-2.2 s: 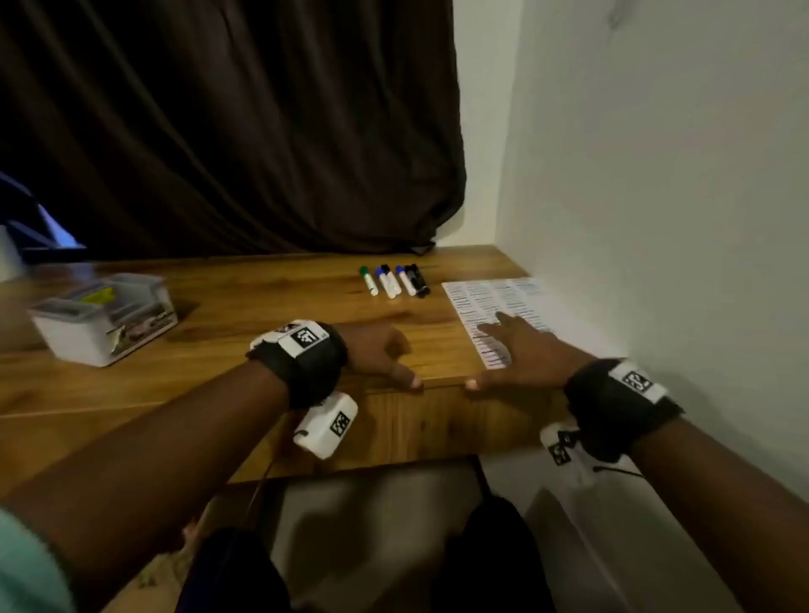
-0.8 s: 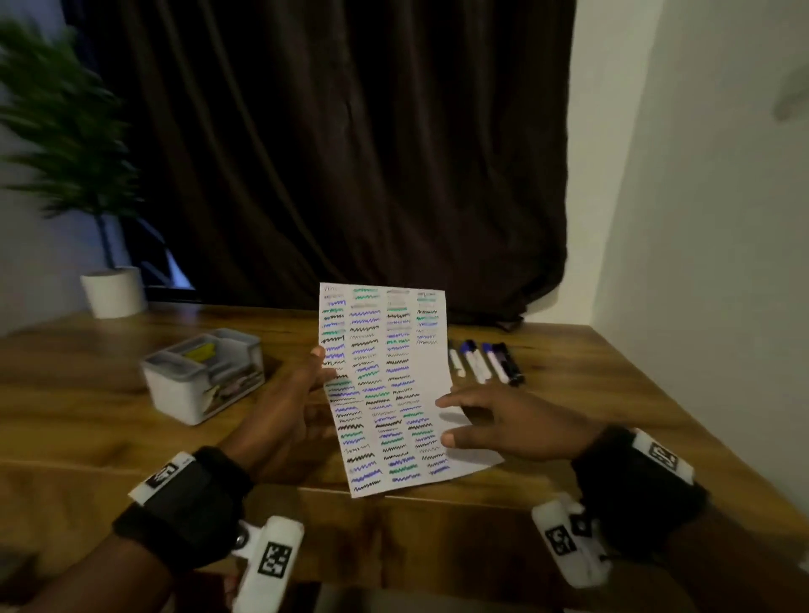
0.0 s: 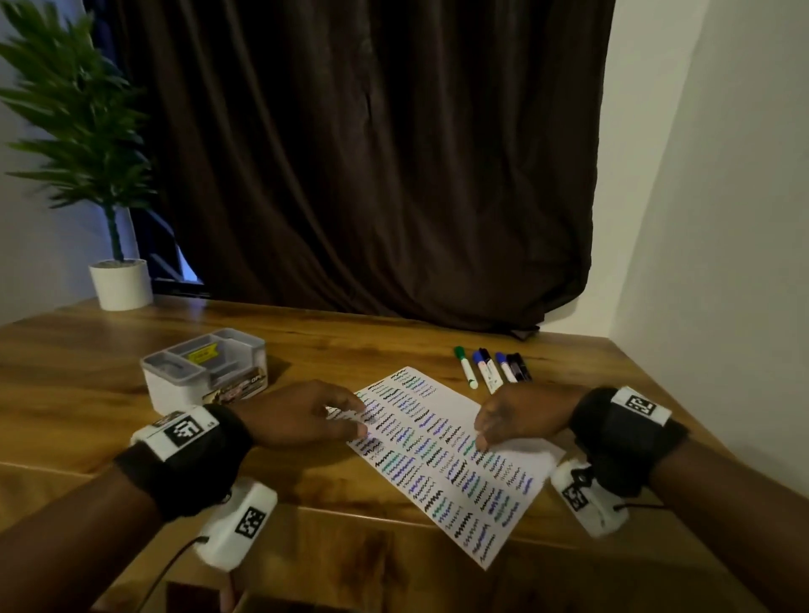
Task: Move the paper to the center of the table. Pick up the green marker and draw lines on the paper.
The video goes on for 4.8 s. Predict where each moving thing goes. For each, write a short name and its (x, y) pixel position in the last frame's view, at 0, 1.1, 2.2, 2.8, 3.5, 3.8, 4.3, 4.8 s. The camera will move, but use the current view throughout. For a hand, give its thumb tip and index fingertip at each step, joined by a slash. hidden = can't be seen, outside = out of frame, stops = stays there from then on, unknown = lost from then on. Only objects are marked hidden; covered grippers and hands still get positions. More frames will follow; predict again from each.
white paper with scribbles: (445, 452) (445, 423) stops
green marker with white barrel: (466, 369) (458, 334) (472, 312) (466, 360) (461, 361) (460, 366) stops
green marker cap: (460, 353) (442, 362) hidden (405, 371) (400, 380) stops
left hand: (374, 429)/(374, 416) (415, 316)/(418, 309) (455, 323)/(466, 336) (433, 351)/(435, 361) (415, 369)/(427, 368) stops
right hand: (473, 440)/(478, 436) (475, 303)/(474, 313) (463, 309)/(457, 326) (456, 351)/(461, 363) (450, 357)/(446, 369) (452, 367)/(452, 375) stops

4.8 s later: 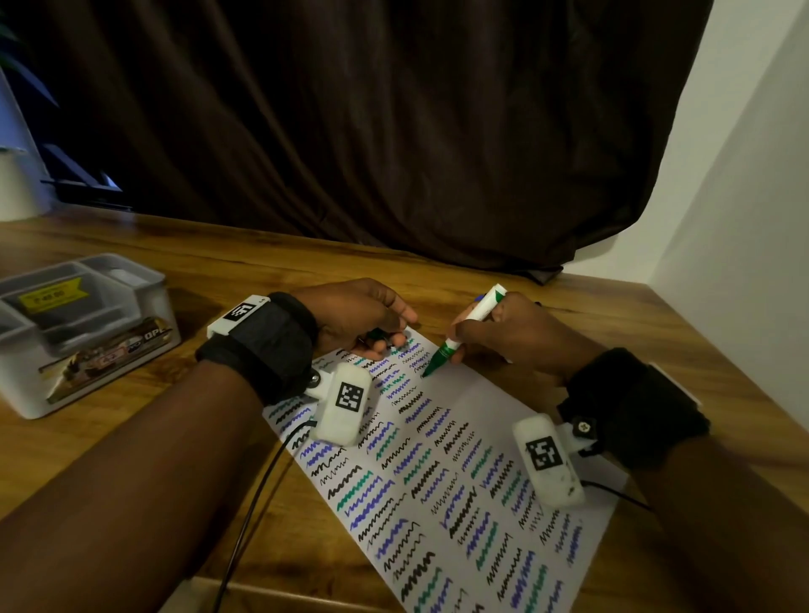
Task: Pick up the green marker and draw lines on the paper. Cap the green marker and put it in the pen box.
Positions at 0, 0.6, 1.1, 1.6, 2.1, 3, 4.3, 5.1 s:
green marker with white barrel: (465, 330) (468, 328) (473, 326) (476, 322) (479, 319) (511, 258) (456, 285) (124, 191)
green marker cap: (377, 335) (376, 336) (376, 335) (378, 335) (379, 334) (419, 272) (418, 273) (1, 98)
left hand: (398, 325)/(414, 324) (399, 325)/(413, 323) (400, 328)/(414, 324) (400, 329)/(414, 324) (401, 327)/(415, 323) (417, 280)/(418, 257) (416, 237)/(429, 259) (62, 111)/(105, 146)
right hand: (451, 330)/(459, 342) (455, 327)/(461, 343) (459, 322)/(462, 340) (464, 321)/(467, 340) (466, 319)/(469, 339) (515, 243)/(493, 251) (461, 279)/(440, 274) (441, 312)/(418, 342)

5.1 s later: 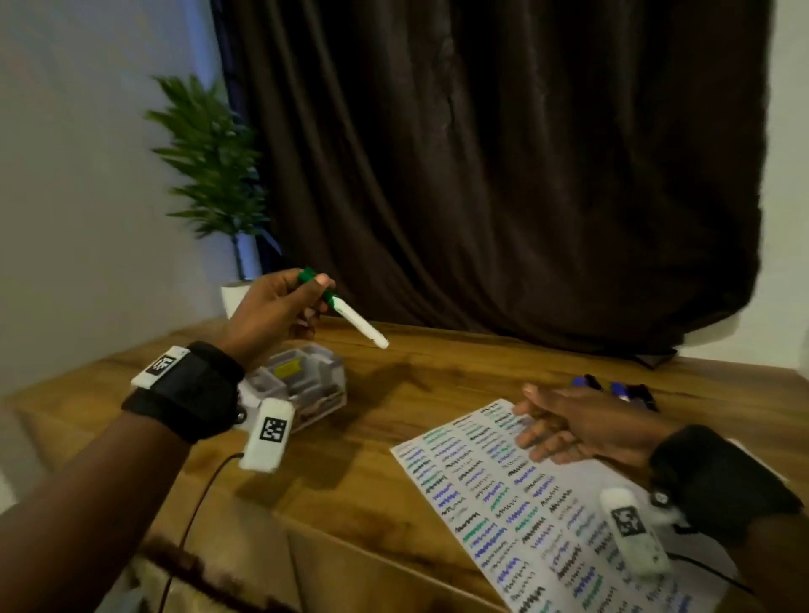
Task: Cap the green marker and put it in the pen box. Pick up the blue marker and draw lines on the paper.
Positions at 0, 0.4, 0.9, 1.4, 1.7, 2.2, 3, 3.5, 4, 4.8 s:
green marker with white barrel: (349, 315) (233, 345) (250, 368) (250, 372) (250, 372) (250, 372) (250, 372) hidden hidden hidden
green marker cap: (312, 281) (208, 307) (242, 344) (247, 350) (247, 350) hidden hidden hidden hidden hidden
blue marker with white barrel: (583, 386) (583, 386) (583, 386) (583, 386) (583, 386) (583, 386) (541, 372) (546, 363) (554, 365) (565, 392)
blue marker cap: (578, 382) (578, 382) (578, 382) (578, 382) (578, 382) (578, 382) (521, 377) (517, 394) (506, 399) (489, 405)
left hand: (324, 278)/(335, 290) (230, 308)/(224, 325) (257, 355)/(243, 347) (438, 316)/(440, 313) (531, 339)/(535, 338) (513, 353)/(517, 354) (527, 341)/(536, 349) (546, 366)/(564, 390) (546, 374)/(562, 396) (536, 364)/(535, 400)
right hand: (530, 385)/(517, 412) (528, 398)/(518, 421) (527, 402)/(517, 424) (523, 405)/(516, 425) (558, 374)/(552, 388) (582, 386)/(609, 392) (556, 378)/(556, 378) (564, 351)/(557, 353) (567, 355)/(560, 359) (551, 389)/(550, 408)

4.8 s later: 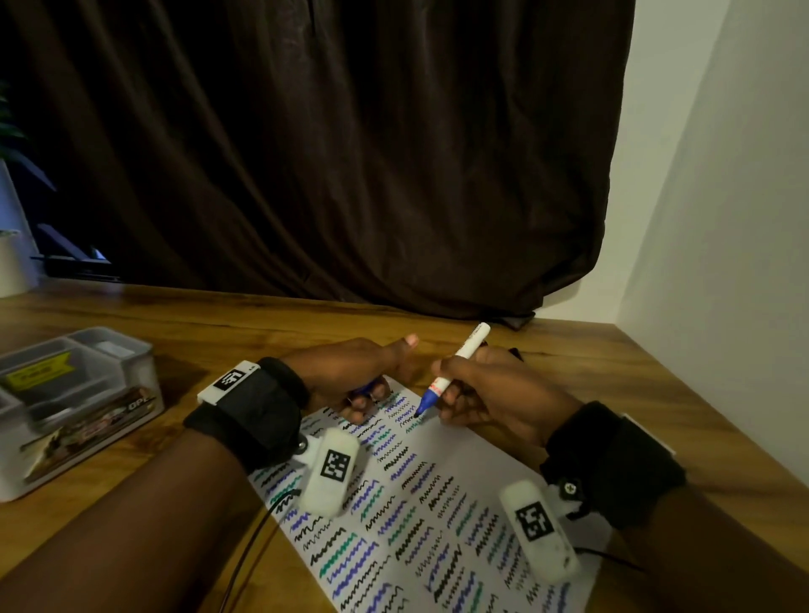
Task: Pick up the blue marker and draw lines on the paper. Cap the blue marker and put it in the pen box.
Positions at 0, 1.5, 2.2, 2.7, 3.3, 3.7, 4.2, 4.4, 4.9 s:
blue marker with white barrel: (454, 369) (446, 387) (451, 384) (456, 381) (459, 378) (460, 376) (486, 333) (488, 322) (473, 328)
blue marker cap: (364, 389) (355, 401) (357, 399) (354, 399) (353, 398) (353, 398) (395, 362) (394, 344) (413, 344)
left hand: (417, 337)/(415, 378) (419, 359)/(397, 392) (419, 358)/(398, 392) (419, 360)/(398, 393) (419, 360)/(398, 394) (420, 359)/(399, 393) (393, 368)/(408, 346) (393, 353)/(398, 323) (406, 346)/(414, 318)
right hand: (434, 364)/(434, 387) (434, 390)/(433, 403) (439, 388)/(436, 401) (444, 381)/(440, 398) (449, 378)/(445, 397) (451, 376)/(447, 395) (472, 330)/(467, 346) (472, 316)/(462, 328) (460, 321)/(452, 326)

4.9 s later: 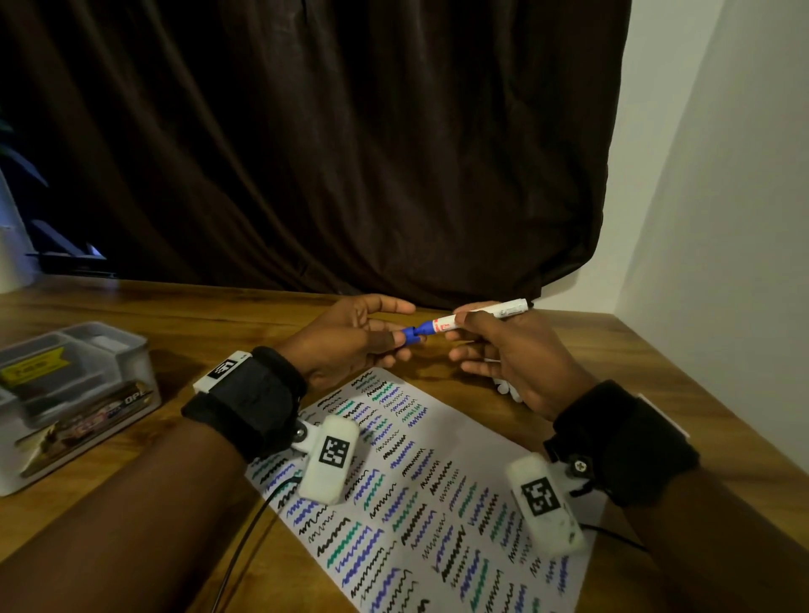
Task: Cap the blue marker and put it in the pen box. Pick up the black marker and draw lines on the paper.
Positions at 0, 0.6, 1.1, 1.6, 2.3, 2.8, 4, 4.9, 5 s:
blue marker with white barrel: (471, 317) (460, 310) (440, 319) (435, 318) (1, 291) outside hidden hidden hidden
blue marker cap: (411, 335) (411, 304) (402, 302) (397, 290) outside outside hidden hidden hidden
black marker with white barrel: (502, 386) (502, 386) (502, 386) hidden hidden hidden hidden (485, 366) (476, 357)
left hand: (404, 336)/(412, 309) (392, 304)/(401, 288) (391, 304)/(398, 290) (383, 281)/(394, 273) outside outside (406, 302)/(415, 298) (403, 311)/(410, 306) (400, 309)/(404, 302)
right hand: (458, 310)/(450, 315) (455, 310)/(455, 300) (451, 318)/(437, 310) (454, 292)/(423, 321) (421, 357)/(410, 385) (415, 366)/(408, 399) (452, 340)/(438, 360) (467, 367)/(485, 338) (464, 361)/(483, 338)

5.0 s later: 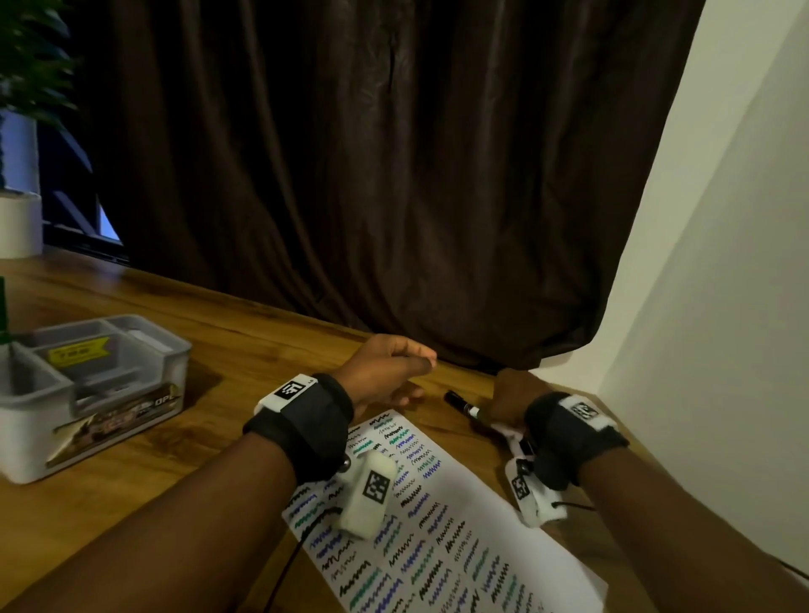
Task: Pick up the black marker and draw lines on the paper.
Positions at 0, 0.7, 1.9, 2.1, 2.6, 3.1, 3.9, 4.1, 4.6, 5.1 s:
black marker with white barrel: (483, 416) (471, 385) (485, 378) (483, 380) (486, 378) (484, 371) (509, 386) (513, 394) (518, 398) (525, 400)
left hand: (434, 361)/(436, 355) (463, 390)/(468, 410) (470, 388)/(474, 401) (462, 393)/(470, 409) (467, 386)/(483, 400) (450, 356)/(465, 369) (476, 382)/(480, 356) (469, 377)/(473, 369) stops
right hand: (472, 419)/(492, 399) (482, 369)/(477, 367) (482, 370)/(475, 369) (480, 371)/(473, 370) (482, 368)/(472, 368) (499, 358)/(486, 361) (486, 384)/(478, 375) (484, 394)/(486, 379) (489, 381)/(472, 383) (487, 391)/(480, 392)

